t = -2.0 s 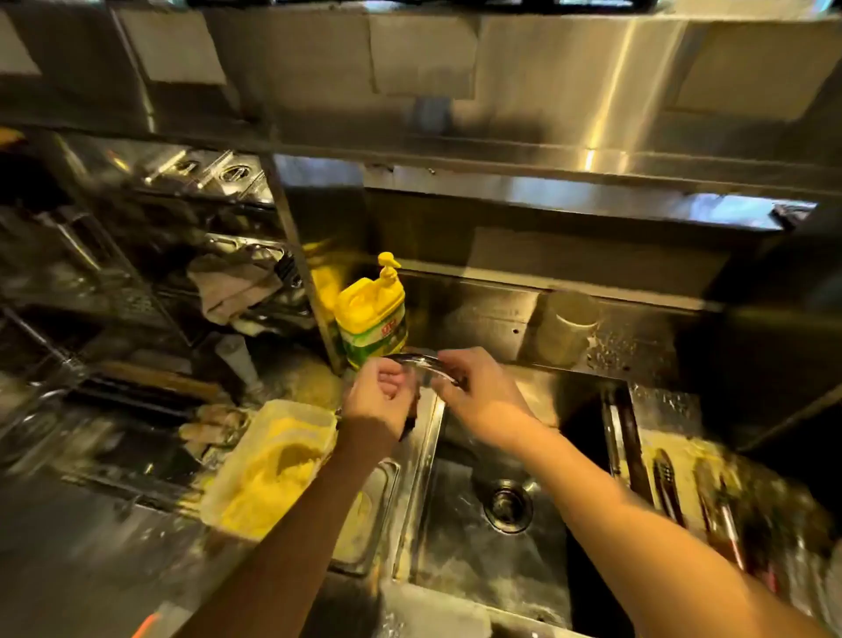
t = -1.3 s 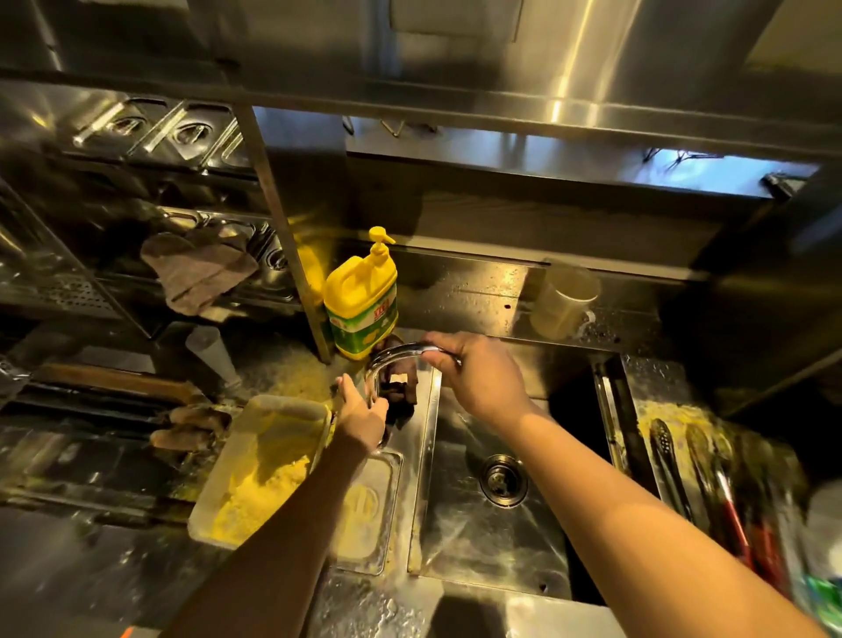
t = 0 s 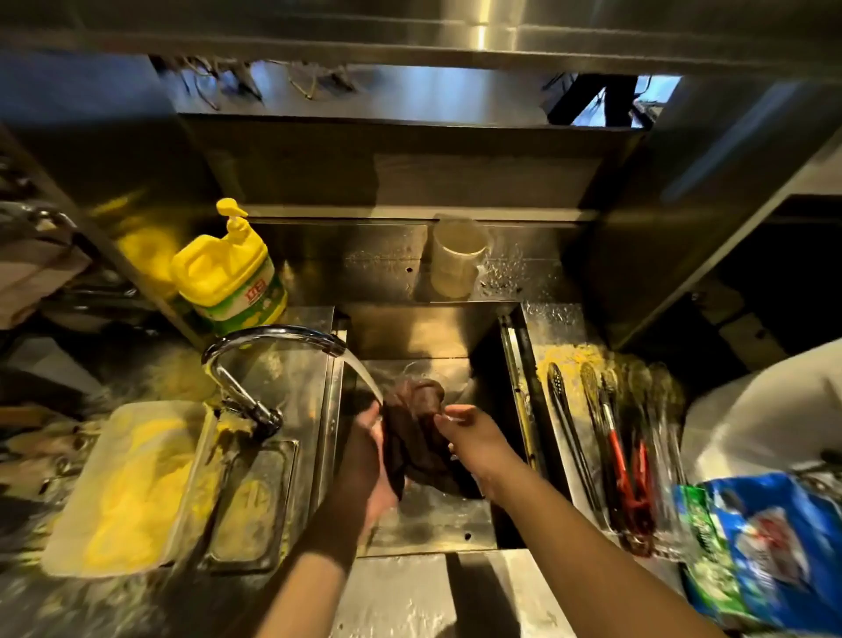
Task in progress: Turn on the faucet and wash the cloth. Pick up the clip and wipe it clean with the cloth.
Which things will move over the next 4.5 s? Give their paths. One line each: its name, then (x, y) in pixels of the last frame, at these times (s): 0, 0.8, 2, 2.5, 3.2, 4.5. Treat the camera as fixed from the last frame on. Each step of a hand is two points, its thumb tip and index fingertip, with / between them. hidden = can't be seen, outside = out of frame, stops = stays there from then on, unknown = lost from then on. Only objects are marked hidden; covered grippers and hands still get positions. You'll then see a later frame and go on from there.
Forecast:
dark brown cloth: (418, 441) (538, 444) (418, 455) (383, 423) (420, 415) (394, 417)
clear plastic tongs: (668, 467) (709, 463) (509, 469) (447, 485) (437, 450) (482, 433)
left hand: (388, 405)/(422, 406) (533, 408)/(560, 413) (395, 417)/(418, 425) (389, 392)/(367, 388) (422, 402)/(433, 406) (357, 401)/(385, 389)
right hand: (434, 416)/(432, 417) (675, 477)/(694, 472) (502, 501)/(494, 506) (448, 503)/(446, 516) (434, 475)/(443, 494) (479, 466)/(492, 423)

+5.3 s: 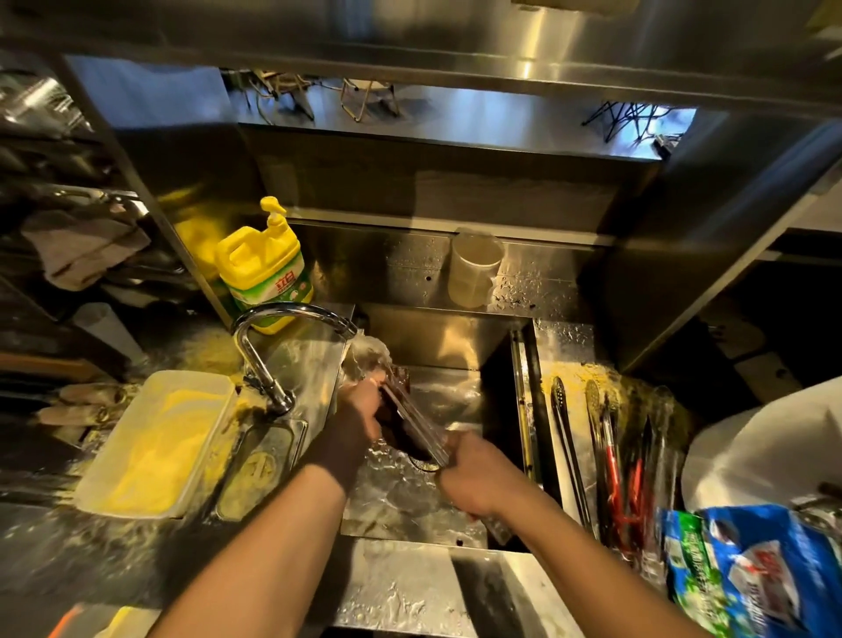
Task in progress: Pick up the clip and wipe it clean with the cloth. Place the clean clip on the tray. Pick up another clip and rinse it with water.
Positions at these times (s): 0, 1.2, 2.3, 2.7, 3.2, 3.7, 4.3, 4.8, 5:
dark brown cloth: (392, 408) (394, 441) outside hidden hidden outside (786, 563) (574, 461) (591, 478)
clear plastic tongs: (414, 421) (484, 378) hidden hidden hidden hidden hidden hidden hidden
left hand: (389, 374)/(393, 380) (397, 403)/(397, 410) outside unknown
right hand: (446, 481)/(425, 450) (504, 422)/(515, 361) unknown

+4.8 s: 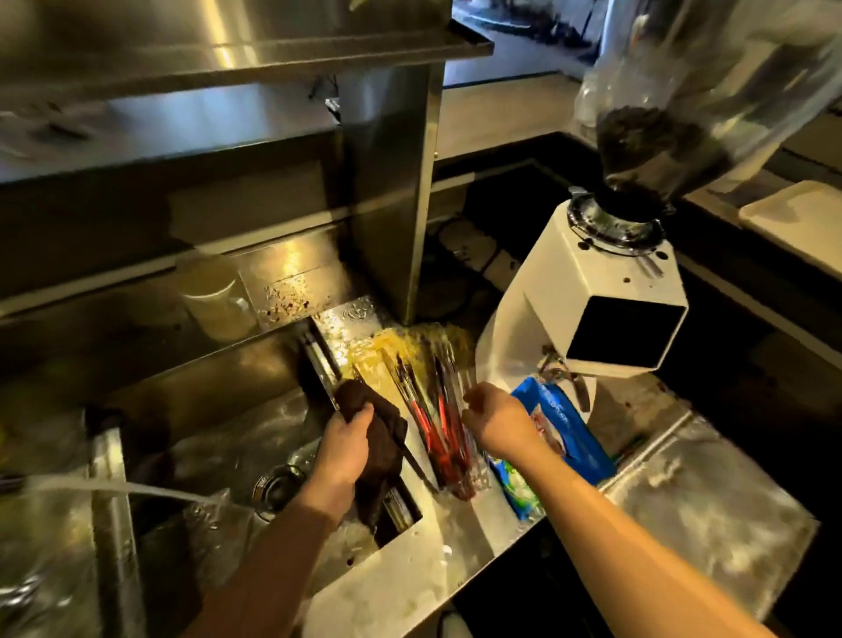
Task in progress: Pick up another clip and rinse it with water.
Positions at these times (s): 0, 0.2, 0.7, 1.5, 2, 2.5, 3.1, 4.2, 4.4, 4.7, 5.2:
dark brown cloth: (376, 445) (401, 446) (406, 428) (204, 505) (169, 513) (159, 519) (155, 519) (153, 511) (157, 513) (157, 521) (113, 512)
clear plastic tongs: (457, 401) (457, 401) (472, 368) (236, 481) (161, 520) (150, 525) (184, 503) (155, 519) (148, 517) (152, 518) (219, 477)
left hand: (373, 403)/(385, 419) (392, 403)/(396, 414) (388, 396)/(390, 406) (139, 486)/(188, 474) (166, 476)/(170, 479) (131, 470)/(144, 472) (127, 470)/(123, 471) (130, 469)/(151, 474) (123, 463)/(135, 467) (132, 463)/(147, 472) (126, 508)/(110, 506)
right hand: (462, 404)/(465, 400) (471, 410)/(464, 414) (470, 391)/(481, 388) (251, 529)/(246, 509) (186, 572)/(179, 565) (176, 568)/(173, 561) (194, 506)/(222, 515) (196, 559)/(183, 552) (190, 556)/(183, 543) (196, 557)/(184, 547) (275, 500)/(252, 467)

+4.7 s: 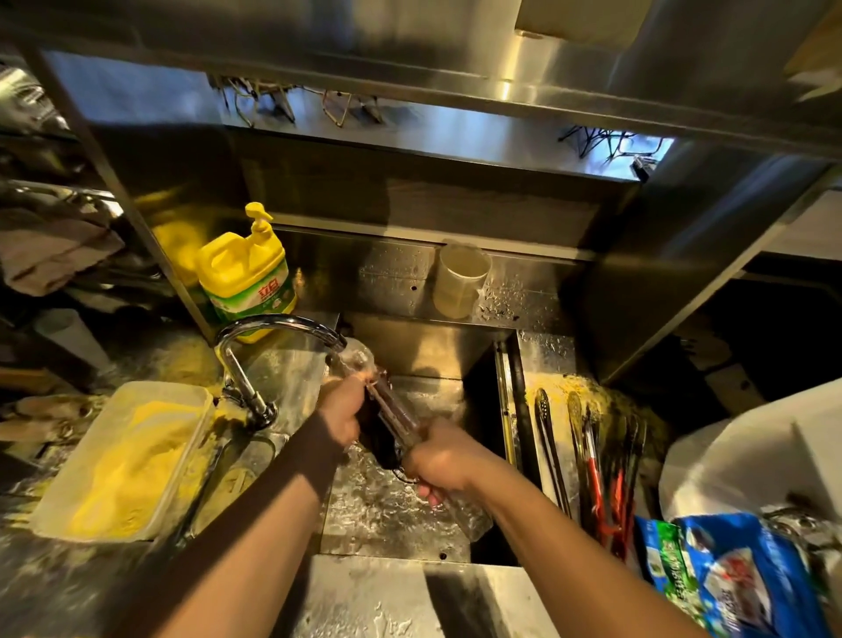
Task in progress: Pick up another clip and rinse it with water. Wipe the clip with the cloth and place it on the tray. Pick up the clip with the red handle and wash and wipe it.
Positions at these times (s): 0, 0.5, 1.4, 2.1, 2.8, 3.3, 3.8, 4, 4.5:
dark brown cloth: (374, 421) (347, 396) (527, 440) outside hidden hidden outside outside (601, 514)
clear plastic tongs: (399, 418) (444, 419) (626, 462) hidden hidden hidden hidden hidden hidden
left hand: (378, 370)/(384, 382) (357, 398)/(345, 391) (549, 408)/(549, 407) outside unknown
right hand: (410, 467)/(406, 453) (478, 464)/(462, 426) (615, 529)/(615, 487) outside unknown

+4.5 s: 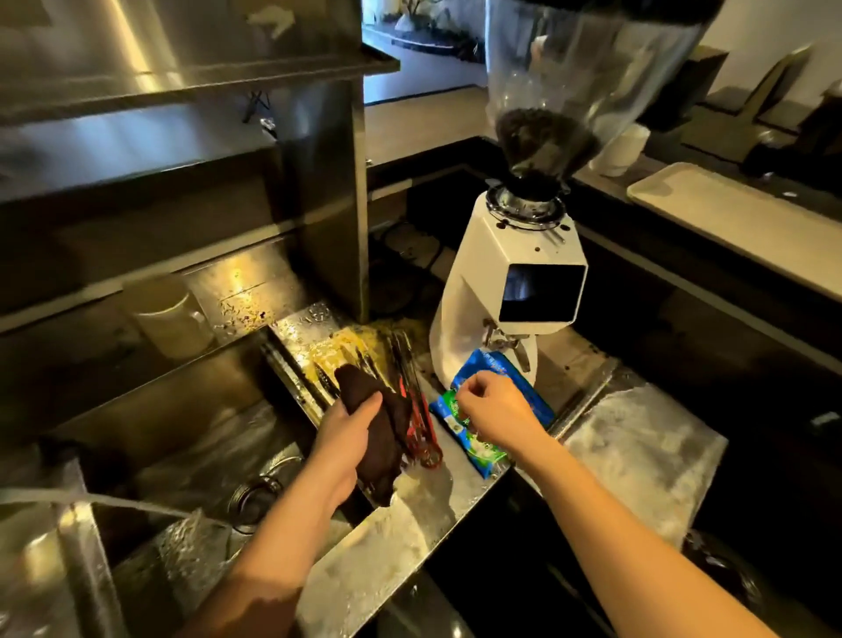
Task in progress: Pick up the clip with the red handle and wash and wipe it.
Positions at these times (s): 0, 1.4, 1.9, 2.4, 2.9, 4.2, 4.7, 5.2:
dark brown cloth: (376, 431) (265, 465) (134, 527) (140, 530) (134, 515) (134, 529) (145, 519) (151, 529)
red-handled metal tongs: (399, 414) (325, 358) (149, 486) (114, 510) (115, 504) (140, 483) (133, 496) (128, 494)
left hand: (381, 393)/(382, 398) (261, 435)/(261, 438) (56, 515)/(127, 489) (134, 481)/(133, 480) (132, 489)/(133, 479) (101, 505)/(125, 495) (123, 485)/(120, 481) (126, 496)/(133, 488)
right hand: (462, 395)/(461, 405) (327, 373)/(343, 370) (173, 518)/(179, 526) (157, 542)/(155, 553) (164, 537)/(162, 541) (176, 516)/(153, 492) (184, 528)/(177, 525) (185, 523)/(176, 523)

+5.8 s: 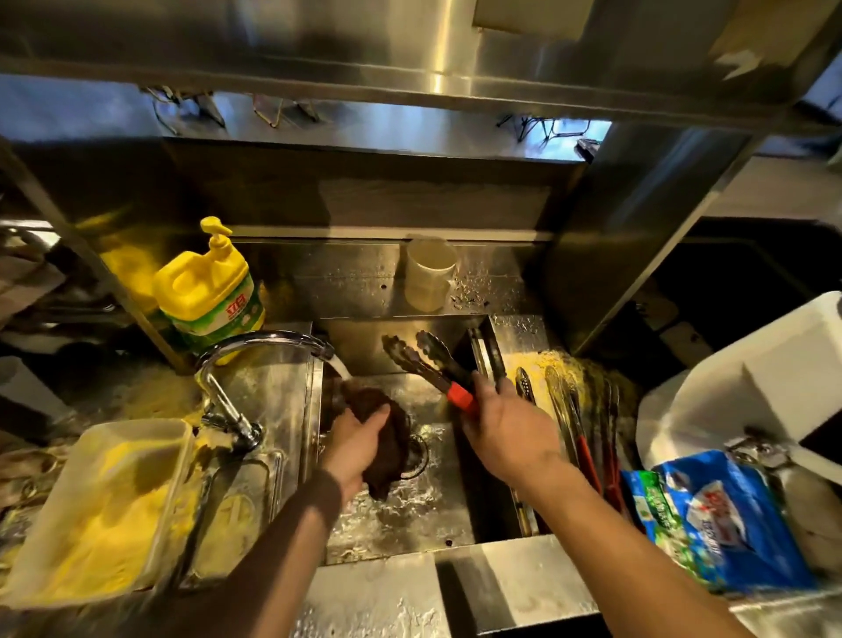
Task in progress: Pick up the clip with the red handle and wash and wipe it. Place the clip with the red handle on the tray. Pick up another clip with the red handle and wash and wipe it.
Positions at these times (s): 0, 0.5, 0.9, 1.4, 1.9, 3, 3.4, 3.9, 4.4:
dark brown cloth: (383, 438) (565, 440) outside outside outside outside (745, 556) (575, 491) (557, 487)
red-handled metal tongs: (450, 384) (686, 446) outside hidden hidden hidden hidden hidden hidden
red-handled metal tongs: (610, 454) (610, 454) (610, 454) (610, 454) (610, 454) (610, 454) (610, 454) (610, 454) (630, 451)
left hand: (390, 409)/(391, 410) (581, 413)/(583, 411) outside outside outside outside (773, 528)/(754, 525) (589, 459)/(587, 466) (567, 452)/(552, 459)
right hand: (468, 414)/(478, 363) (652, 466)/(652, 482) outside unknown

